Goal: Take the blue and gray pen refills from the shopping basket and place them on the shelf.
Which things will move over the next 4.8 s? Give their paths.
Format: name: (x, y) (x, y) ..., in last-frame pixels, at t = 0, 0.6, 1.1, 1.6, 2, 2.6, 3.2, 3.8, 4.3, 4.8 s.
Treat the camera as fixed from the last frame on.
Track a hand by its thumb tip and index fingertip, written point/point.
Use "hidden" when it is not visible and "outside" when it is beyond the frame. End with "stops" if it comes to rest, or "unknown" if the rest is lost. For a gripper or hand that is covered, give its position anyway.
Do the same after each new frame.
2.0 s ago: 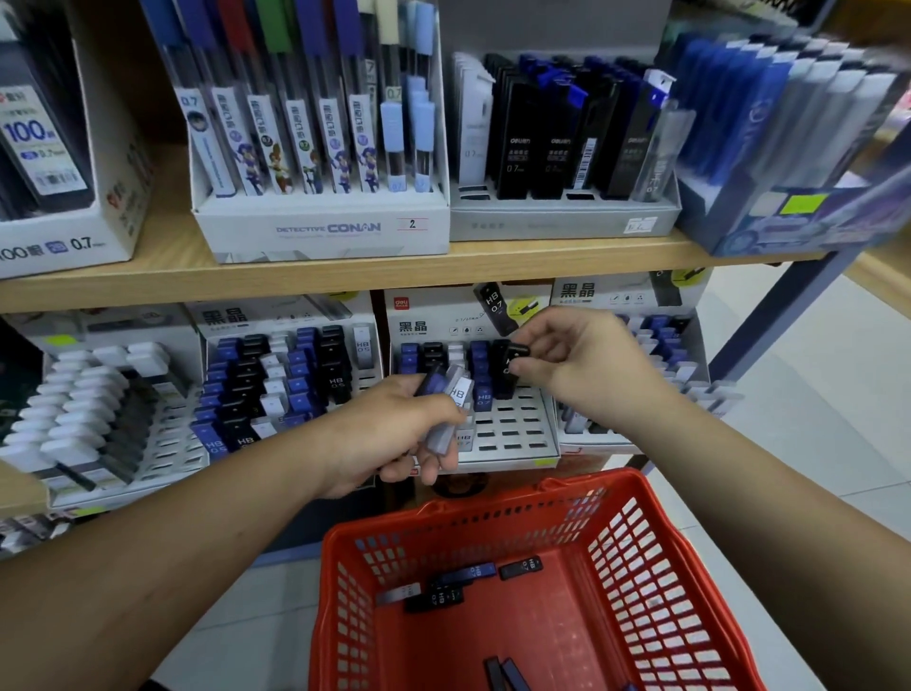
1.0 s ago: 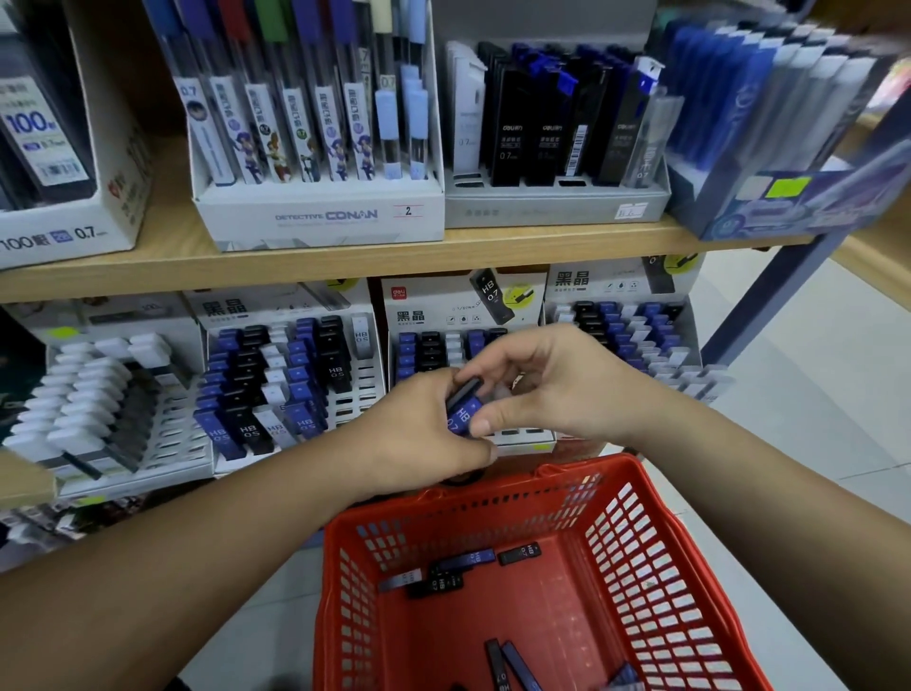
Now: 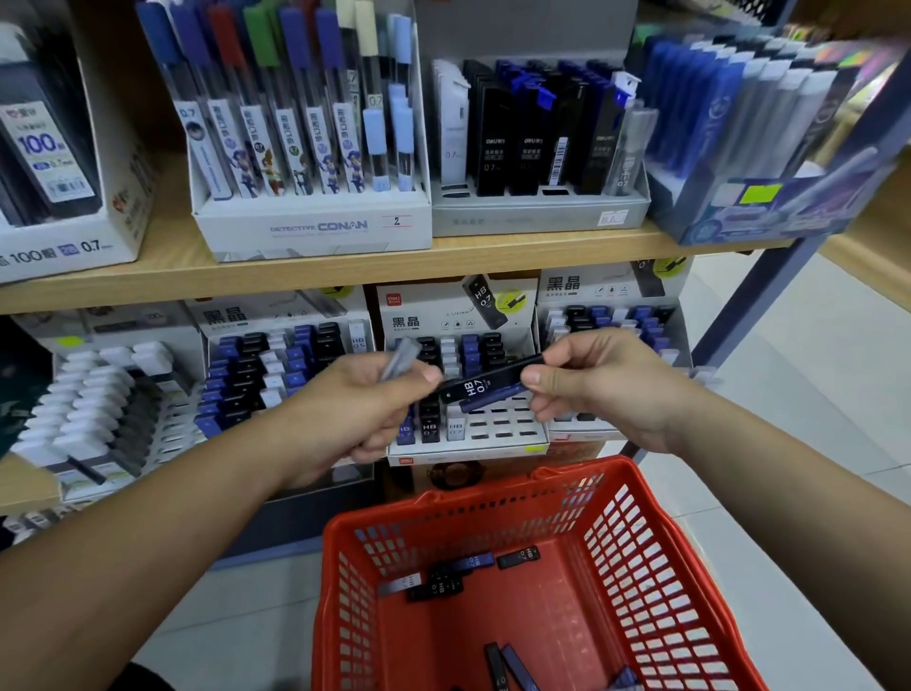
blue refill case: (492, 396) (492, 364) (490, 389) (477, 393) stops
black HB refill case: (488, 379) (480, 339) (445, 369) (441, 362) (480, 346) (688, 271) hidden hidden hidden hidden
gray refill case: (401, 360) (403, 340) (389, 352) (394, 345) (428, 349) (684, 304) (688, 294) (696, 299) (683, 302) (670, 333)
left hand: (433, 381)/(436, 391) (455, 353)/(454, 372) (413, 371)/(419, 376) (415, 363)/(417, 370) (447, 358)/(446, 364) (659, 316)/(682, 307) (675, 305)/(675, 298) (681, 307)/(672, 304) (672, 318)/(662, 312) (692, 352)/(653, 364)
right hand: (529, 384)/(536, 386) (511, 382)/(501, 368) (510, 375)/(497, 361) (487, 390)/(479, 370) (494, 399)/(478, 372) (733, 360)/(733, 370) (722, 376)/(691, 391) (721, 364)/(685, 384) (724, 364)/(694, 389) (713, 366)/(679, 394)

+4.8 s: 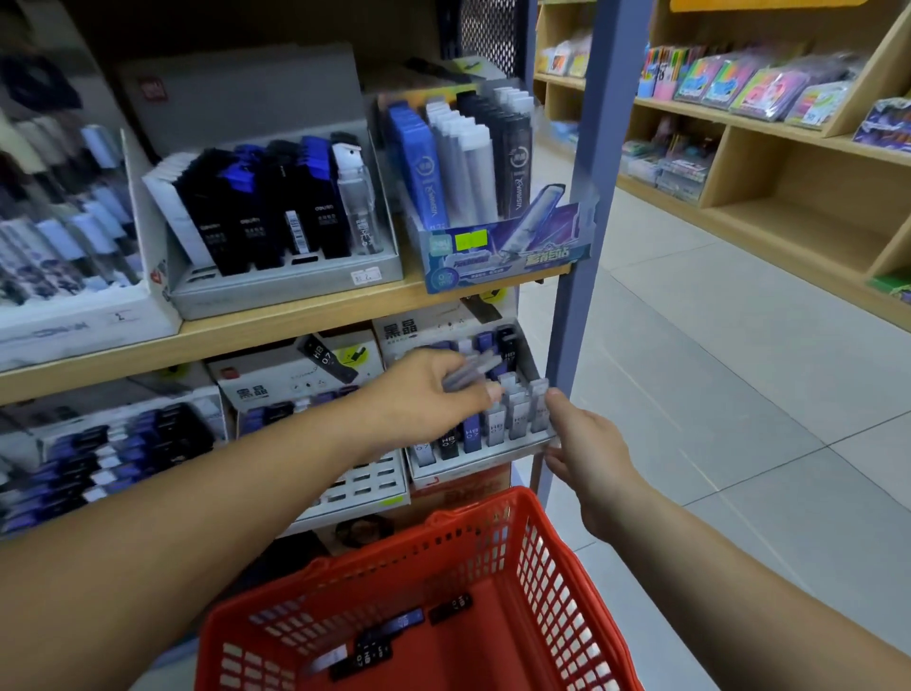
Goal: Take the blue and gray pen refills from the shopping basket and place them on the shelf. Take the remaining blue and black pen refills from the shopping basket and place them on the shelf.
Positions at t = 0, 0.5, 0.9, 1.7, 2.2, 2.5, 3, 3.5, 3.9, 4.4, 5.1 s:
gray refill case: (471, 372) (363, 438) (329, 439) (364, 391) (361, 393) (361, 389) (362, 396) (362, 396) (362, 396) (362, 396) hidden
gray refill case: hidden (362, 445) (298, 436) (310, 402) (314, 402) (325, 401) (367, 400) (380, 405) (378, 402) (376, 398) hidden
left hand: (500, 386)/(464, 404) (358, 458)/(360, 467) (262, 451)/(284, 440) (279, 397)/(266, 384) (282, 402)/(269, 385) (290, 400)/(283, 387) (346, 392)/(354, 386) (365, 397)/(373, 393) (331, 442)/(334, 430) outside outside
right hand: (546, 392)/(530, 423) (388, 416)/(383, 427) (352, 421)/(350, 409) (370, 381)/(363, 374) (372, 385)/(354, 382) (361, 385)/(358, 369) (391, 401)/(409, 383) (394, 397)/(408, 372) (373, 458)/(417, 476) outside outside

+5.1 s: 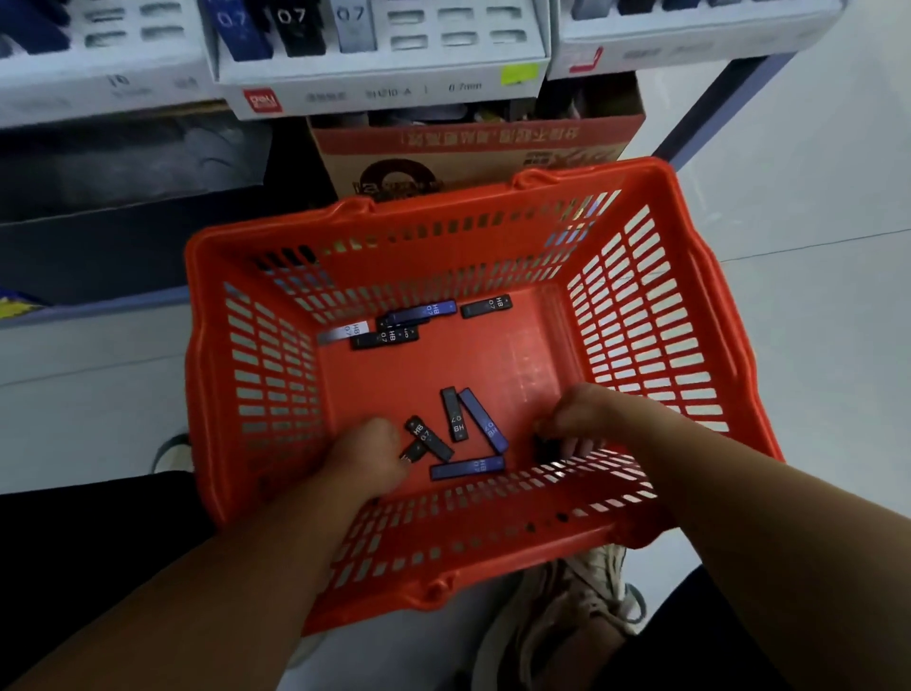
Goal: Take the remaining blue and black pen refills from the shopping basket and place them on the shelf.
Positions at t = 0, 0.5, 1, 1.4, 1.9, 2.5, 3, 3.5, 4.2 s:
bunch of mostly black refill cases: (420, 442) (434, 443) (409, 408) (407, 398) (444, 395) (424, 364) (416, 372) (439, 361) (451, 361)
bunch of mostly blue refill cases: (548, 449) (557, 445) (558, 426) (543, 389) (538, 379) (537, 344) (540, 346) (547, 335) (545, 311)
left hand: (404, 464)/(393, 457) (458, 473)/(418, 438) (424, 397)/(395, 412) (415, 409)/(396, 396) (449, 414)/(446, 383) (415, 377)/(424, 340) (419, 384)/(411, 374) (440, 371)/(425, 361) (458, 380)/(438, 383)
right hand: (539, 433)/(556, 442) (549, 440)/(563, 426) (535, 417)/(546, 411) (522, 356)/(551, 352) (529, 381)/(538, 380) (524, 372)/(549, 335) (521, 342)/(545, 340) (530, 346)/(541, 343) (532, 306)/(539, 321)

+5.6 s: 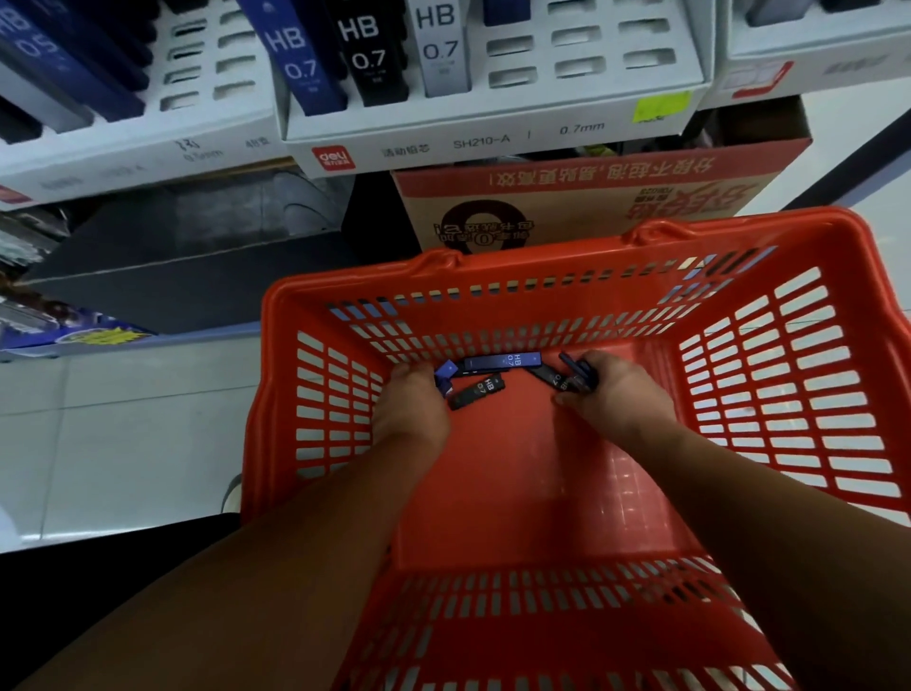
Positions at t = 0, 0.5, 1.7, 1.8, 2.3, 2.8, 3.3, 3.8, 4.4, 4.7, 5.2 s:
bunch of mostly black refill cases: (444, 376) (460, 392) (493, 400) (489, 403) (533, 399) hidden hidden hidden outside outside outside
bunch of mostly blue refill cases: (578, 373) (598, 381) (559, 411) (574, 407) (717, 387) hidden hidden hidden hidden hidden hidden
blue refill case: (503, 360) (503, 360) (495, 388) (485, 393) (529, 350) outside hidden hidden outside outside outside
left hand: (431, 394)/(427, 363) (459, 413)/(451, 388) (488, 428)/(474, 407) (493, 441)/(477, 422) (548, 468)/(530, 456) unknown
right hand: (555, 395)/(571, 378) (582, 407)/(573, 391) (519, 415)/(521, 414) (531, 407)/(535, 405) (568, 345)/(604, 399) unknown

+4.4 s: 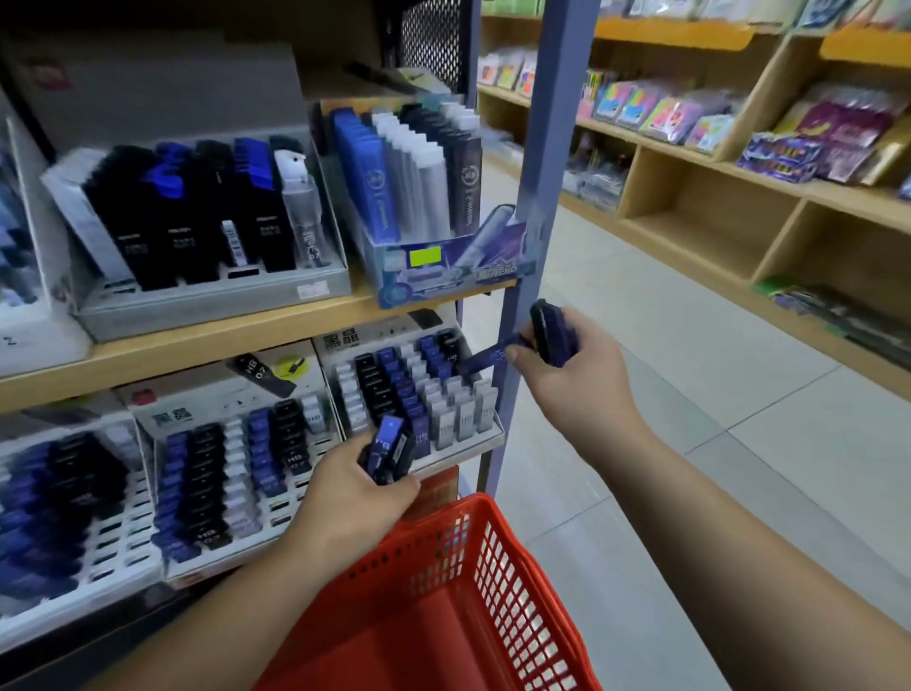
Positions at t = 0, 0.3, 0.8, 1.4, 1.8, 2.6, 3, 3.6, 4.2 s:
bunch of mostly black refill cases: (390, 449) (395, 441) (392, 461) (366, 460) (368, 435) (355, 423) (355, 424) (356, 433) (356, 478)
bunch of mostly blue refill cases: (551, 333) (506, 357) (480, 367) (474, 362) (463, 364) (457, 361) (458, 363) (459, 355) (447, 384)
blue refill case: (487, 358) (472, 368) (462, 378) hidden hidden hidden hidden hidden hidden
blue refill case: (386, 439) (390, 428) (392, 450) (364, 448) (363, 425) (351, 411) (351, 412) (352, 413) (391, 436)
left hand: (417, 475)/(408, 463) (422, 466)/(419, 453) (404, 483)/(398, 475) (378, 488)/(368, 482) (408, 463)/(394, 453) (400, 450)/(383, 441) (399, 449)/(383, 439) (402, 454)/(386, 443) (391, 510)/(388, 461)
right hand: (511, 346)/(523, 335) (484, 367)/(486, 347) (466, 374)/(460, 353) (463, 373)/(458, 350) (448, 376)/(444, 354) (459, 378)/(444, 343) (460, 380)/(447, 345) (451, 362)/(453, 349) (403, 388)/(421, 415)

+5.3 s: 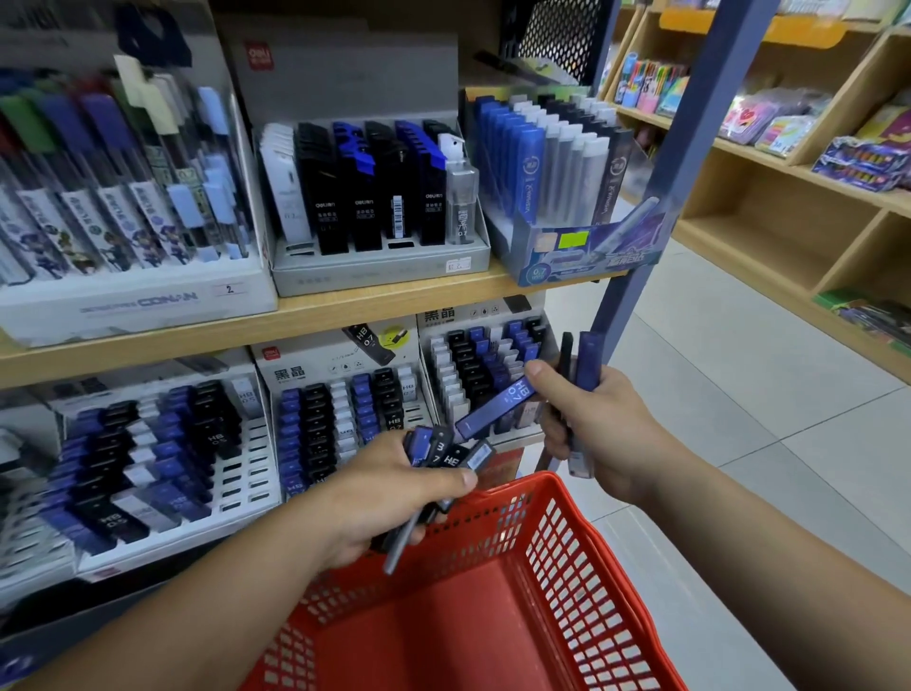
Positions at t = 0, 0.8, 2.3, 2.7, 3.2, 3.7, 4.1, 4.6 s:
bunch of mostly black refill cases: (438, 463) (337, 447) (298, 422) (365, 392) (382, 395) (389, 389) (368, 393) (314, 424)
bunch of mostly blue refill cases: (579, 385) (476, 404) (445, 427) (484, 417) (498, 424) (490, 411) (451, 381) (419, 411)
blue refill case: (494, 407) (443, 465) hidden hidden hidden hidden hidden hidden
black HB refill case: hidden hidden (373, 447) (396, 432) (394, 430) (397, 435) hidden hidden
black HB refill case: hidden hidden (315, 406) (379, 385) (392, 394) (399, 391) (394, 396) (388, 436)
left hand: (479, 478)/(464, 473) (378, 448)/(382, 449) (348, 435)/(339, 414) (383, 411)/(373, 403) (385, 421)/(379, 418) (402, 413)/(398, 386) (408, 424)/(404, 413) (350, 443)/(351, 445)
right hand: (531, 362)/(528, 393) (430, 401)/(431, 414) (381, 444)/(394, 445) (430, 421)/(442, 437) (445, 424)/(455, 441) (438, 410)/(449, 421) (405, 392)/(417, 393) (402, 427)/(412, 426)

